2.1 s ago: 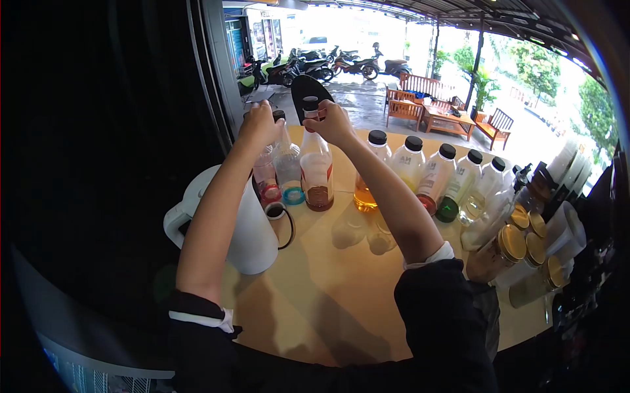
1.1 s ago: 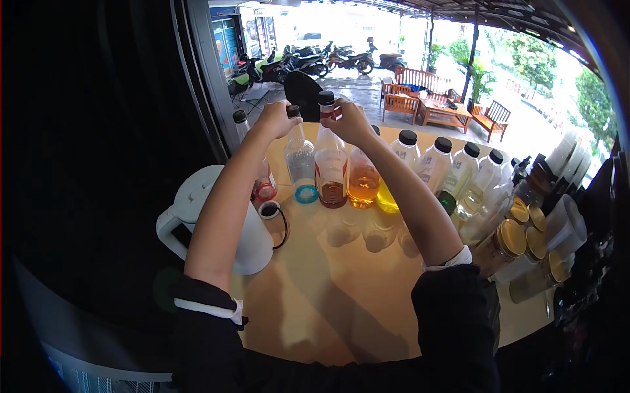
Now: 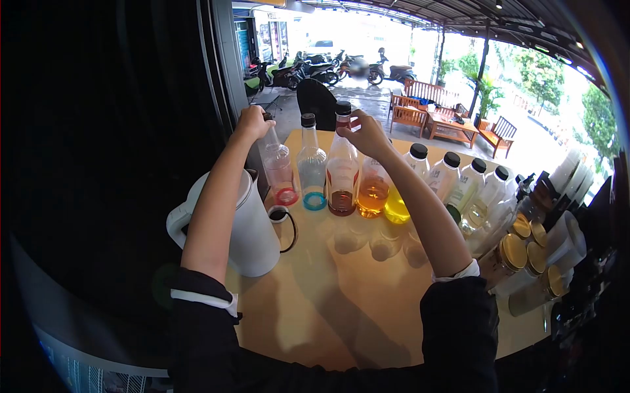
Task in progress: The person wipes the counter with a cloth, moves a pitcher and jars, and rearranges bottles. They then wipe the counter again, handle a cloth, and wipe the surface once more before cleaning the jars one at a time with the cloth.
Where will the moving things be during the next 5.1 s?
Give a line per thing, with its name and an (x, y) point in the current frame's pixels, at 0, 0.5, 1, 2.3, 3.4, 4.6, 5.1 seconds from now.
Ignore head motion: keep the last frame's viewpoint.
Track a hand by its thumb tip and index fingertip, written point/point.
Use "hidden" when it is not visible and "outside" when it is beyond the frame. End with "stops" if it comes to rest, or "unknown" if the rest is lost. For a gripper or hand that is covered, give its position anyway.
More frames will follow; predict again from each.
dark grey cloth: hidden hidden hidden (271, 311) (527, 351) (535, 387) (547, 368)
left hand: (274, 122)/(263, 115) (288, 120)/(274, 112) (372, 172)/(373, 149) (218, 334)/(214, 323) (466, 358)/(470, 351) (556, 351)/(559, 345) (551, 317)/(551, 283)
right hand: (339, 127)/(348, 118) (341, 134)/(350, 123) (382, 192)/(383, 184) (259, 312)/(256, 289) (522, 348)/(526, 336) (545, 359)/(552, 347) (545, 356)/(554, 345)

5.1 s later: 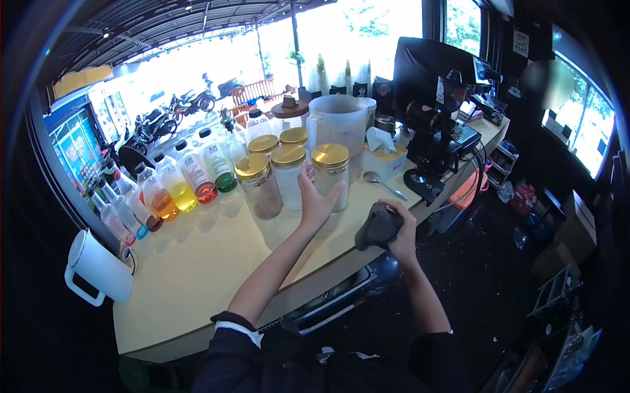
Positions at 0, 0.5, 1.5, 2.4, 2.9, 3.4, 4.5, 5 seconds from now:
dark grey cloth: (379, 227) (396, 225) (218, 256) (114, 263) (152, 275) (168, 258) (243, 213) (317, 200)
gold-lidded jar of pale powder: (331, 177) (330, 190) (172, 241) (138, 270) (119, 247) (122, 239) (130, 237) (130, 237)
left hand: (345, 183)/(311, 159) (347, 190)/(314, 166) (177, 247)/(147, 227) (138, 262)/(124, 250) (119, 250)/(98, 241) (123, 229)/(102, 228) (178, 208)/(156, 195) (267, 182)/(236, 170)
right hand: (377, 219)/(380, 201) (385, 204)/(391, 190) (192, 218)/(183, 221) (114, 264)/(105, 254) (140, 235)/(133, 240) (168, 228)/(158, 233) (260, 187)/(246, 181) (323, 185)/(322, 171)

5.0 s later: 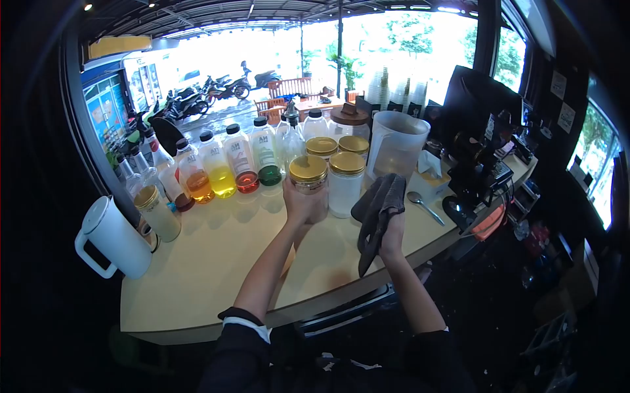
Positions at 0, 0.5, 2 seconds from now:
dark grey cloth: (377, 214) (282, 228) (232, 245)
gold-lidded jar of brown powder: (309, 187) (290, 247) (190, 227)
left hand: (325, 186)/(293, 167) (303, 250)/(287, 219) (185, 238)/(172, 212)
right hand: (388, 201)/(386, 187) (261, 218)/(262, 208) (226, 216)/(215, 214)

